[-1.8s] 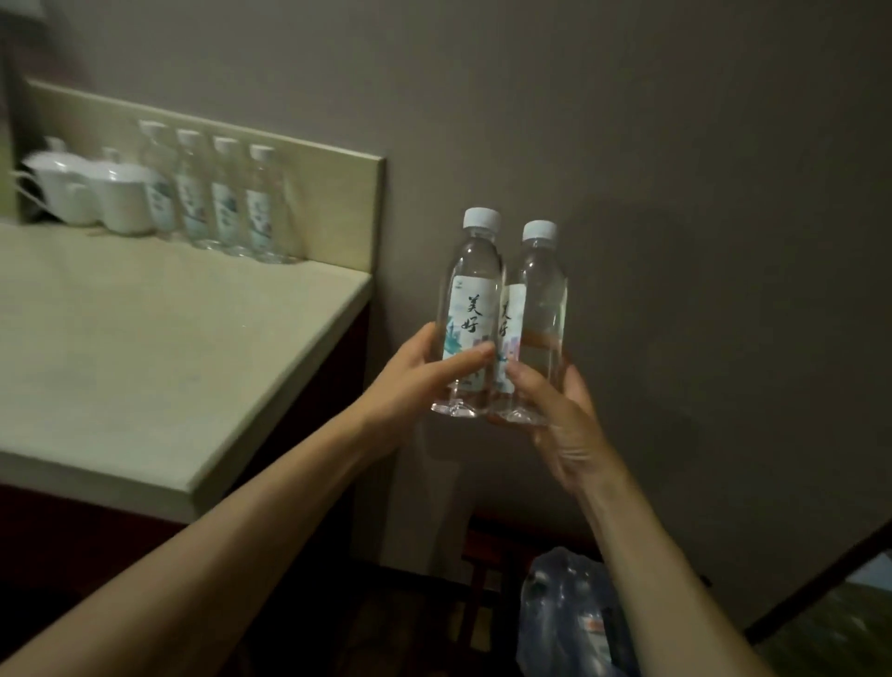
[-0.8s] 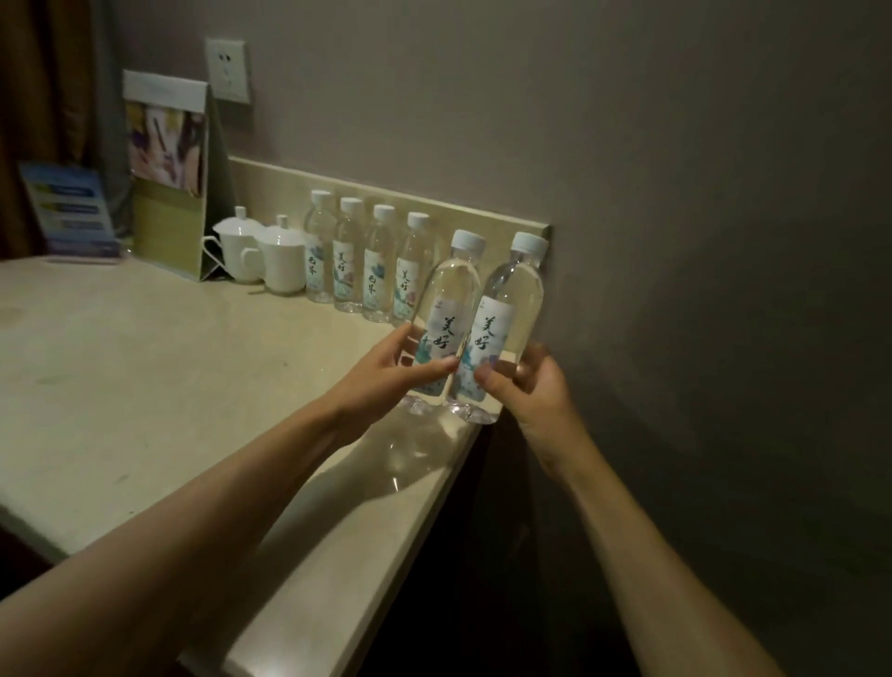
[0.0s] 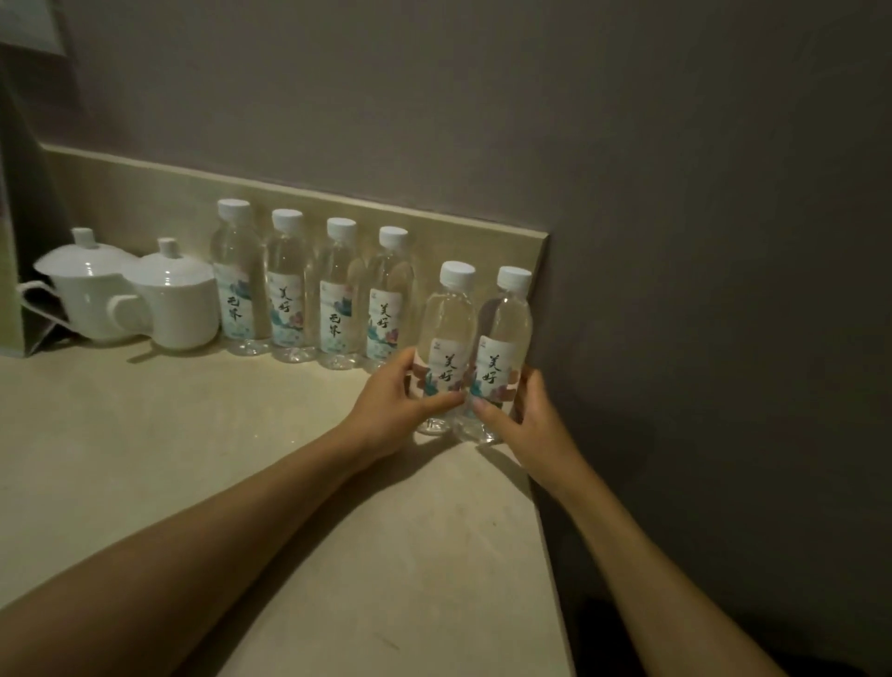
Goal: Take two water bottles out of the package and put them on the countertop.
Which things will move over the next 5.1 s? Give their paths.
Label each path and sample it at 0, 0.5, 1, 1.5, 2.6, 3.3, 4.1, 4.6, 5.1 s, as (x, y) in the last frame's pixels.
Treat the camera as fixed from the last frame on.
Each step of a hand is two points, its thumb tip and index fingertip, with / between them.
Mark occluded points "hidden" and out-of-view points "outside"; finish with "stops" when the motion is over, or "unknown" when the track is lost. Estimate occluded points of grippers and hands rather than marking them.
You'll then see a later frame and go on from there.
clear water bottle with white cap: (445, 350) (444, 348) (440, 339) (433, 325) (436, 311) stops
clear water bottle with white cap: (498, 356) (498, 356) (495, 346) (484, 330) (483, 318) stops
left hand: (461, 393)/(447, 361) (452, 391)/(428, 356) (447, 390)/(418, 375) (437, 365)/(405, 378) (434, 351)/(406, 358) (437, 353)/(411, 361) (429, 362)/(408, 367) (516, 351)/(501, 381) (872, 501)/(833, 514)
right hand: (472, 399)/(494, 363) (475, 403)/(499, 375) (474, 399)/(494, 377) (463, 378)/(482, 373) (463, 363)/(485, 358) (465, 361)/(489, 356) (467, 360)/(501, 355) (558, 376)/(581, 355) outside

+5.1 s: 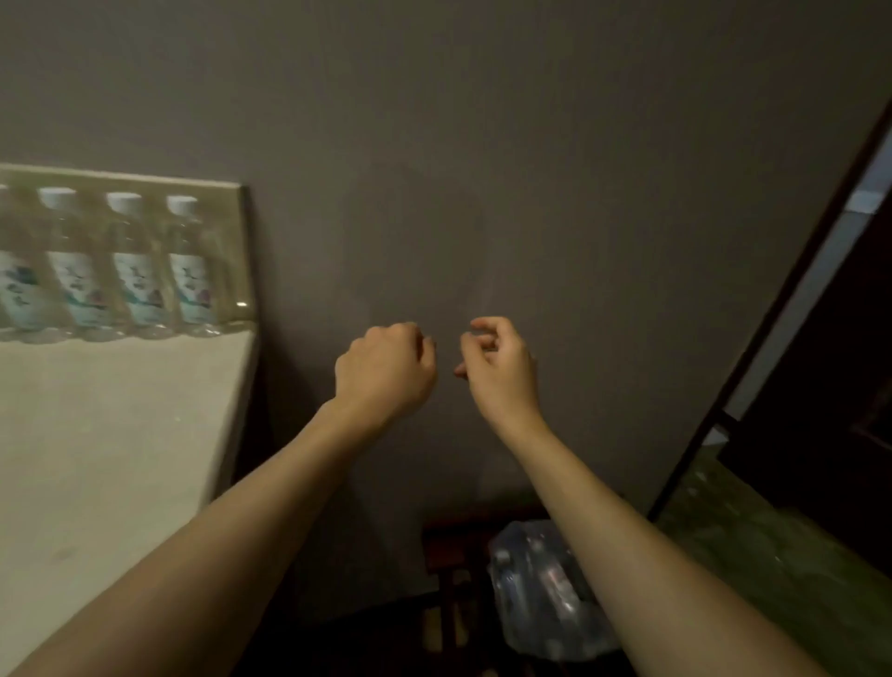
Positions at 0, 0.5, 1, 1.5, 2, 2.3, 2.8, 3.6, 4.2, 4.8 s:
clear water bottle with white cap: hidden hidden hidden hidden (525, 580) (517, 591) (533, 590) (569, 562) (605, 557) (641, 488)
clear water bottle with white cap: hidden hidden hidden (561, 575) (561, 575) (555, 582) (553, 587) (591, 571) (632, 573) (672, 508)
left hand: (431, 332)/(424, 350) (584, 454)/(565, 462) (583, 516)/(578, 536) (599, 574)/(601, 586) (568, 608)/(541, 606) (547, 615)/(543, 632) (557, 619)/(553, 637) (586, 578)/(598, 575) (622, 548)/(622, 566) (660, 508)/(666, 507)
right hand: (466, 333)/(468, 324) (618, 455)/(618, 453) (628, 523)/(626, 523) (603, 581)/(596, 590) (569, 602)/(567, 607) (567, 611)/(568, 624) (556, 613)/(561, 637) (583, 578)/(581, 584) (606, 553)/(630, 579) (677, 491)/(672, 517)

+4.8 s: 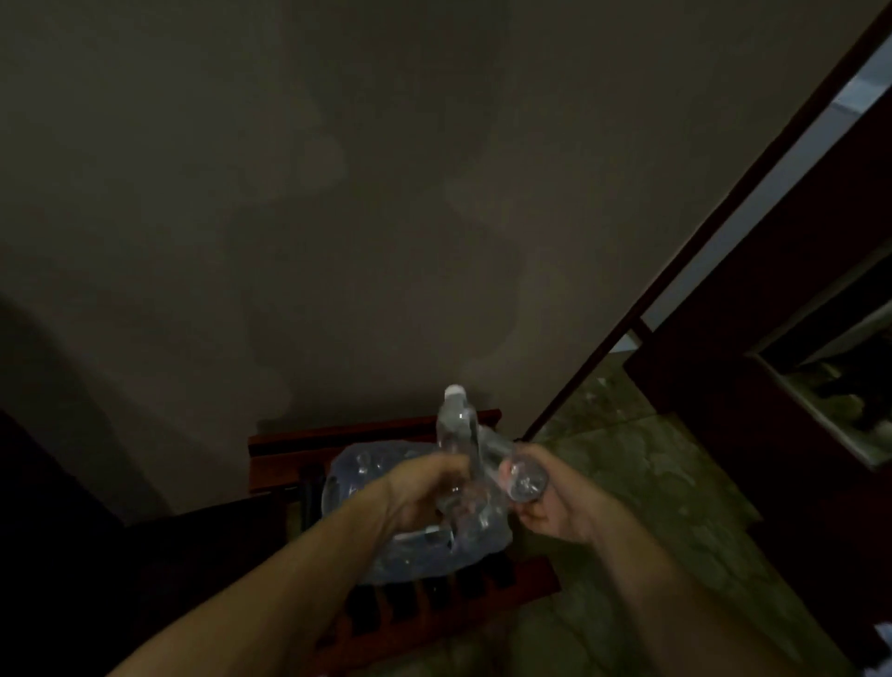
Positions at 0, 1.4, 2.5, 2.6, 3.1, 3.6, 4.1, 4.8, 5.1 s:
clear water bottle with white cap: (506, 465) outside hidden hidden hidden hidden hidden hidden hidden

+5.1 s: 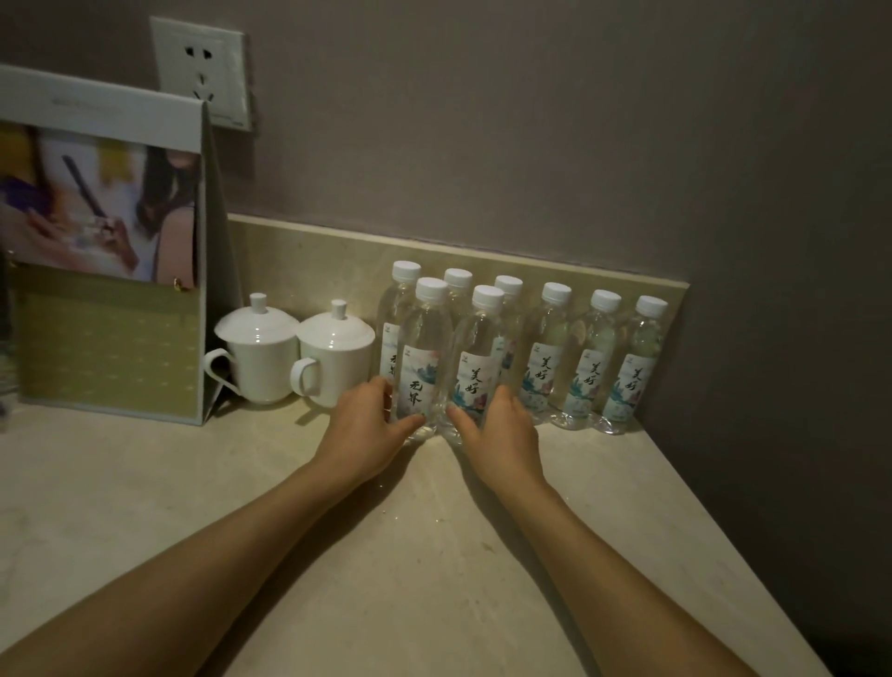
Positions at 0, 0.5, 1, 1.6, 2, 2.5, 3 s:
left hand: (424, 413)/(406, 387) (426, 413)/(405, 387) (426, 414)/(403, 391) (433, 419)/(408, 393) (515, 446)/(506, 470) outside outside
right hand: (452, 401)/(488, 391) (450, 405)/(485, 393) (451, 408)/(485, 397) (441, 410)/(487, 406) (548, 473)/(576, 442) outside outside

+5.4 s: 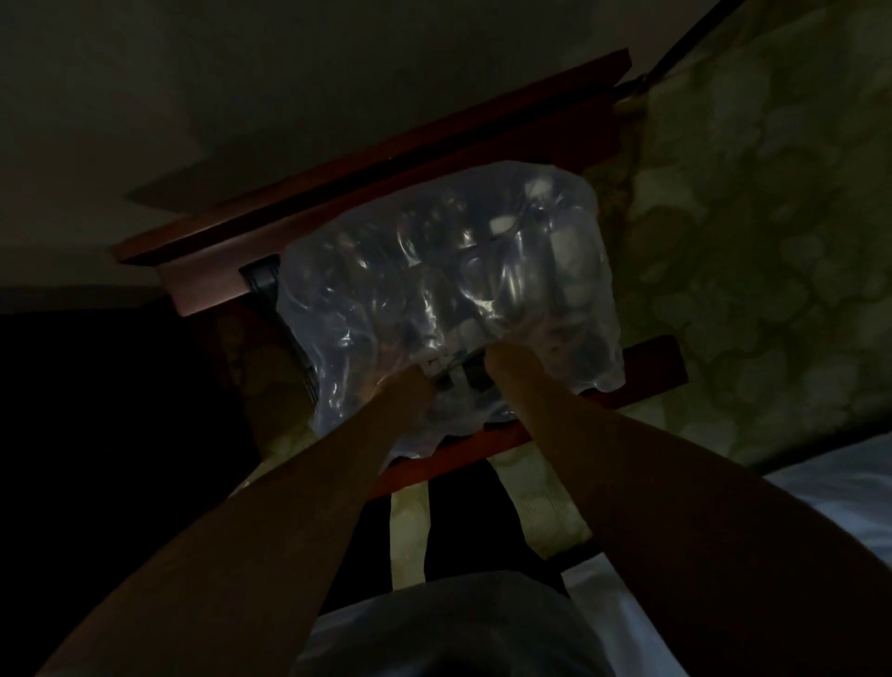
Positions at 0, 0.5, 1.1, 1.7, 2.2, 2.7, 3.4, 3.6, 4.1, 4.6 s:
clear water bottle with white cap: hidden hidden (541, 293) (493, 415) hidden hidden hidden hidden hidden hidden

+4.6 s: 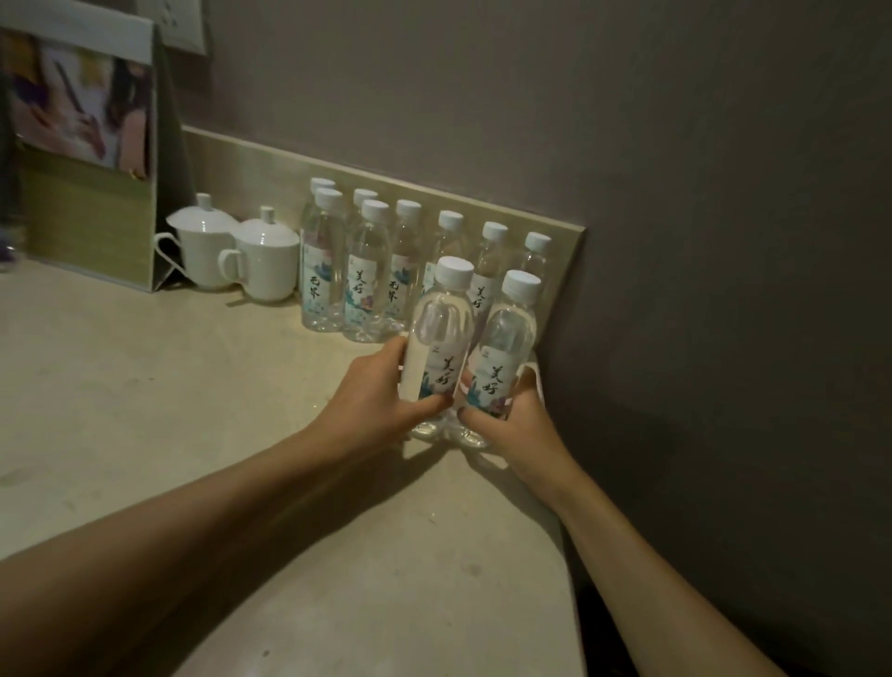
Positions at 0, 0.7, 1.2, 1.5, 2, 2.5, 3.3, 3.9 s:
clear water bottle with white cap: (438, 350) (428, 339) (411, 300) (414, 297) (415, 290) (415, 287) (416, 288) (413, 280)
clear water bottle with white cap: (498, 362) (485, 350) (459, 315) (460, 308) (457, 300) (458, 296) stops
left hand: (453, 400)/(433, 346) (433, 390)/(418, 353) (415, 339)/(392, 325) (415, 334)/(388, 333) (411, 324)/(401, 333) (410, 322)/(396, 330) (410, 323)/(397, 333) (412, 325)/(390, 342)
right hand: (453, 410)/(474, 367) (453, 405)/(474, 377) (421, 359)/(458, 341) (424, 345)/(463, 333) (427, 335)/(469, 316) (432, 333)/(461, 321) (433, 334)/(464, 323) (429, 335)/(469, 325)

